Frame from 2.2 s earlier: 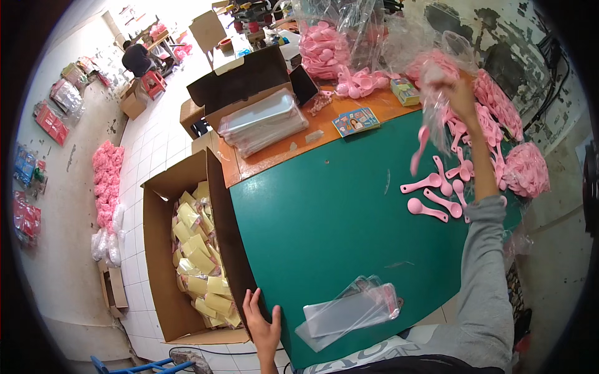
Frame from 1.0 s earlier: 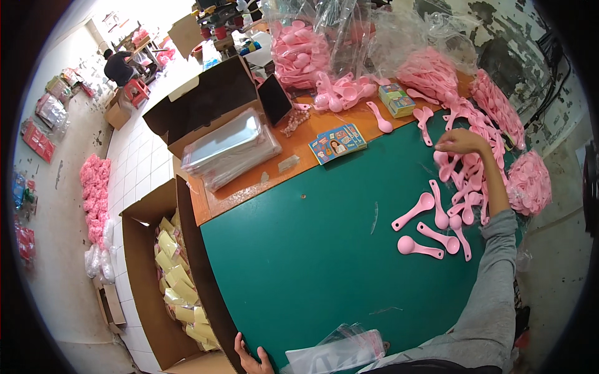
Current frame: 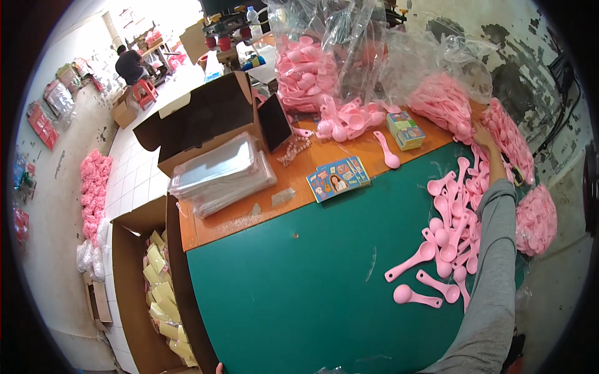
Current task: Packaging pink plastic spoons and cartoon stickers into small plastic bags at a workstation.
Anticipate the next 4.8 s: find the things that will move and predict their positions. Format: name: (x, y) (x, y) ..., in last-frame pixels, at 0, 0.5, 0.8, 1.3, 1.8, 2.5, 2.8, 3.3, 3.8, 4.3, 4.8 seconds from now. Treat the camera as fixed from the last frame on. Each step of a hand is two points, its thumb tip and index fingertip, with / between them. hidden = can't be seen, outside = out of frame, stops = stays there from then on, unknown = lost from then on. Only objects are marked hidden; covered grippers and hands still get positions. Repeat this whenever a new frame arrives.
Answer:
pile of pink spoons: (461, 208) (470, 220) (468, 225) (470, 227) (472, 224) (468, 252) (447, 298) stops
pink plastic spoon: (387, 151) (387, 151) (387, 151) (387, 151) (392, 143) (384, 223) stops
pink plastic spoon: hidden hidden hidden hidden hidden hidden (388, 295) (388, 295) (388, 295) (374, 309) (382, 296)
pink plastic spoon: (410, 262) (410, 262) (410, 262) (410, 262) (410, 262) (410, 262) (410, 262) (410, 262) (340, 313) (341, 305) (353, 292)
left hand: outside/(219, 365) outside/(220, 361) outside/(219, 363) outside/(220, 361) (241, 373)/(221, 358) (241, 366)/(222, 349) (243, 365)/(223, 349) outside/(281, 365) (311, 364)/(306, 358) (297, 361)/(293, 358) (298, 371)/(296, 371)
right hand: (470, 132)/(471, 125) (473, 171)/(461, 158) (499, 142)/(497, 140) (489, 160)/(479, 163) (389, 170)/(382, 156) (408, 217)/(401, 190) (437, 249)/(424, 218) (424, 281)/(410, 272) (373, 297)/(364, 293) (370, 308)/(363, 297) (380, 295)/(379, 286)

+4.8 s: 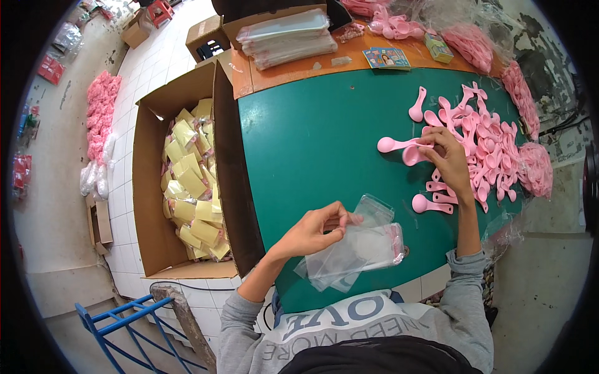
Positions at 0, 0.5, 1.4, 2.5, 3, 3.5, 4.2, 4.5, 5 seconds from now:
pink plastic spoon: (421, 151) (390, 188) (318, 195) (314, 208) (317, 205) (318, 201) (335, 199) (349, 201) (349, 180)
pink plastic spoon: (398, 144) (406, 158) stops
small clear plastic bag: (351, 234) (349, 236) (327, 177) (330, 187) (329, 187) (331, 189) (345, 192) (355, 193) (333, 148)
cartoon sticker card with yellow back: hidden hidden (384, 51) (407, 49) (369, 152) (356, 169) (342, 186) (350, 186) (333, 139)
left hand: (342, 226)/(341, 224) (345, 214)/(340, 204) (327, 155)/(340, 151) (317, 162)/(334, 161) (325, 168)/(339, 165) (326, 176)/(335, 167) (310, 203)/(295, 158) (319, 204)/(304, 157) (312, 195)/(301, 169)
right hand: (420, 149)/(419, 142) (417, 175)/(421, 162) (371, 204)/(338, 160) (420, 43)/(421, 38) (401, 136)/(394, 125) (381, 152)/(377, 147) (366, 188)/(368, 181) (367, 190)/(368, 185) (338, 197)/(334, 181)

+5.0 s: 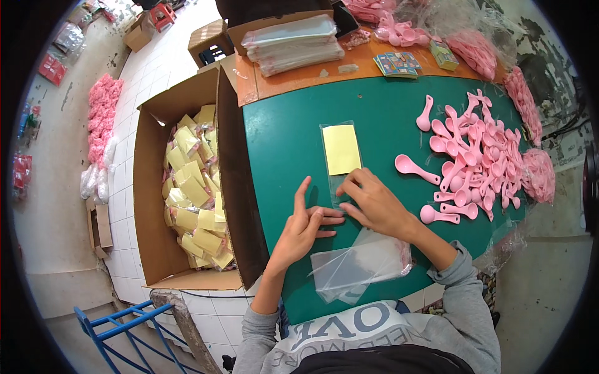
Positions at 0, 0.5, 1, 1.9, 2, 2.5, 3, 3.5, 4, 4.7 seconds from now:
pink plastic spoon: (357, 191) (357, 175) (346, 193) (356, 196) (355, 196) (355, 196) (348, 176) (332, 162) stops
pink plastic spoon: (416, 168) (416, 168) (416, 168) (416, 168) (416, 168) (416, 168) (413, 179) (409, 187) (405, 170) (393, 194)
small clear plastic bag: (342, 157) (342, 156) (336, 170) (338, 174) (337, 173) (334, 174) (333, 152) (322, 138) stops
cartoon sticker card with yellow back: (342, 149) (342, 148) (336, 165) (339, 171) (337, 170) (334, 171) (332, 149) (322, 136) stops
left hand: (320, 206)/(308, 178) (305, 211)/(299, 185) (323, 196)/(324, 172) (338, 212)/(336, 199) (337, 207)/(332, 203) (330, 198)/(321, 187) (327, 176)/(319, 152) (359, 223)/(362, 199) (356, 219)/(358, 202) (360, 216)/(354, 201)
right hand: (346, 208)/(342, 192) (339, 211)/(341, 205) (362, 229)/(361, 221) (361, 201)/(364, 197) (361, 193)/(361, 193) (360, 185)/(362, 183) (397, 168)/(393, 148) (429, 189)/(428, 179) (421, 170)/(419, 156) (410, 177)/(422, 165)

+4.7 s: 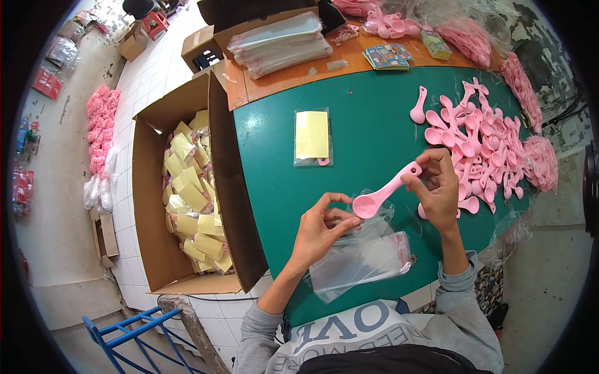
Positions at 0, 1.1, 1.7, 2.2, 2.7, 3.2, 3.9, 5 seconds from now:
pink plastic spoon: (386, 191) (320, 222) (314, 226) (341, 236) (338, 240) (349, 238) (357, 247) (339, 226)
small clear plastic bag: (356, 236) (336, 194) (323, 203) (353, 228) (350, 230) (357, 234) (360, 245) (334, 204)
cartoon sticker card with yellow back: (388, 56) (382, 50) (384, 118) (380, 221) (361, 224) (357, 233) (350, 244) (332, 200)
left hand: (355, 215)/(349, 200) (306, 182)/(329, 181) (311, 193)/(328, 194) (344, 211)/(353, 213) (340, 208)/(344, 208) (344, 225)/(332, 179) (325, 245)/(311, 200) (327, 256)/(311, 210)
right hand: (404, 172)/(417, 159) (378, 57)/(372, 58) (382, 109)/(372, 84) (380, 207)/(372, 197) (385, 203)/(386, 188) (366, 225)/(367, 212) (382, 231)/(385, 223) (338, 262)/(343, 255)

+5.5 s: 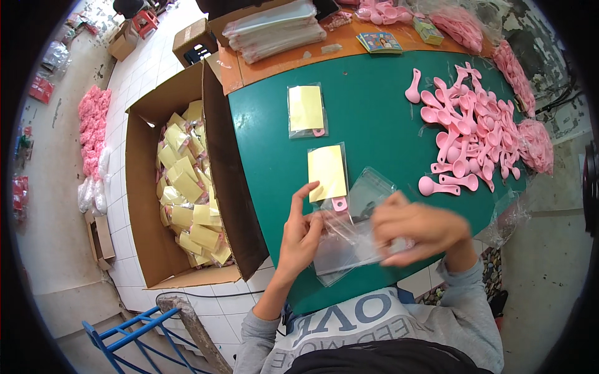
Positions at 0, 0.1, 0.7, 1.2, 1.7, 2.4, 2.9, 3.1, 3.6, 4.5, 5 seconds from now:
pink plastic spoon: (340, 203) (342, 204) (356, 217) (364, 220) (365, 218) (362, 218) (359, 219) (343, 175) (321, 154) (321, 154) (317, 88)
pink plastic spoon: (437, 187) (437, 187) (437, 187) (437, 187) (437, 187) (437, 187) (437, 187) (437, 187) (445, 179) (339, 159) (334, 87)
small clear plastic bag: (307, 110) (307, 110) (307, 110) (307, 110) (307, 110) (307, 110) (307, 110) (307, 110) (307, 110) (307, 110) (318, 61)
small clear plastic bag: (328, 180) (332, 180) (339, 192) (342, 196) (342, 193) (336, 195) (338, 192) (326, 142) (308, 132) (308, 132) (296, 78)
cartoon sticker card with yellow back: (306, 108) (306, 108) (306, 108) (306, 108) (306, 108) (306, 108) (306, 108) (306, 108) (306, 108) (306, 108) (317, 60)
cartoon sticker card with yellow back: (327, 173) (330, 172) (337, 187) (341, 193) (341, 191) (335, 192) (337, 189) (324, 137) (306, 127) (306, 127) (293, 76)
left hand: (317, 211)/(317, 184) (319, 215)/(327, 192) (330, 237)/(344, 223) (344, 239)/(340, 232) (339, 226)/(330, 221) (327, 207)/(324, 208) (333, 197)/(321, 175) (313, 143)/(295, 121) (365, 198)/(365, 175) (352, 208)/(354, 202) (341, 214)/(343, 209)
right hand: (387, 262)/(389, 252) (471, 179)/(462, 171) (372, 227)/(367, 219) (375, 224)/(373, 219) (373, 206)/(375, 207) (372, 208)/(361, 191) (372, 209)/(365, 189) (428, 192)/(423, 181) (456, 200)/(458, 189) (353, 138)/(351, 132) (339, 80)/(341, 77)

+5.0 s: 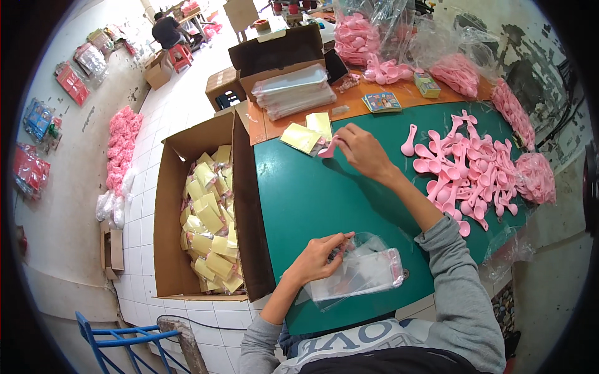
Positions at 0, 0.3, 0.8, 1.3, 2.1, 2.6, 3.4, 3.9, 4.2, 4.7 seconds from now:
pink plastic spoon: (330, 148) (337, 159) (365, 195) (354, 207) (314, 237) (304, 252) (333, 257) (323, 282) (336, 285) (340, 241)
small clear plastic bag: (360, 252) (362, 247) (333, 237) (334, 237) (323, 218) (312, 232) (344, 242) (331, 275) (345, 278) (347, 242)
cartoon sticker card with yellow back: hidden hidden hidden hidden (366, 96) (382, 102) (351, 241) (318, 272) (331, 274) (337, 238)
left hand: (336, 252)/(337, 249) (339, 253)/(340, 249) (328, 222)/(323, 216) (328, 222)/(323, 211) (327, 198)/(340, 207) (304, 217)/(323, 223) (342, 234)/(349, 225) (313, 280)/(302, 239) (318, 286)/(308, 244) (308, 263)/(290, 239)
right hand: (336, 141)/(338, 138) (349, 142)/(351, 141) (385, 175)/(387, 166) (372, 191)/(376, 179) (345, 223)/(334, 207) (392, 91)/(399, 89) (367, 234)/(372, 222) (350, 267)/(350, 258) (358, 270)/(358, 261) (362, 248)/(371, 242)

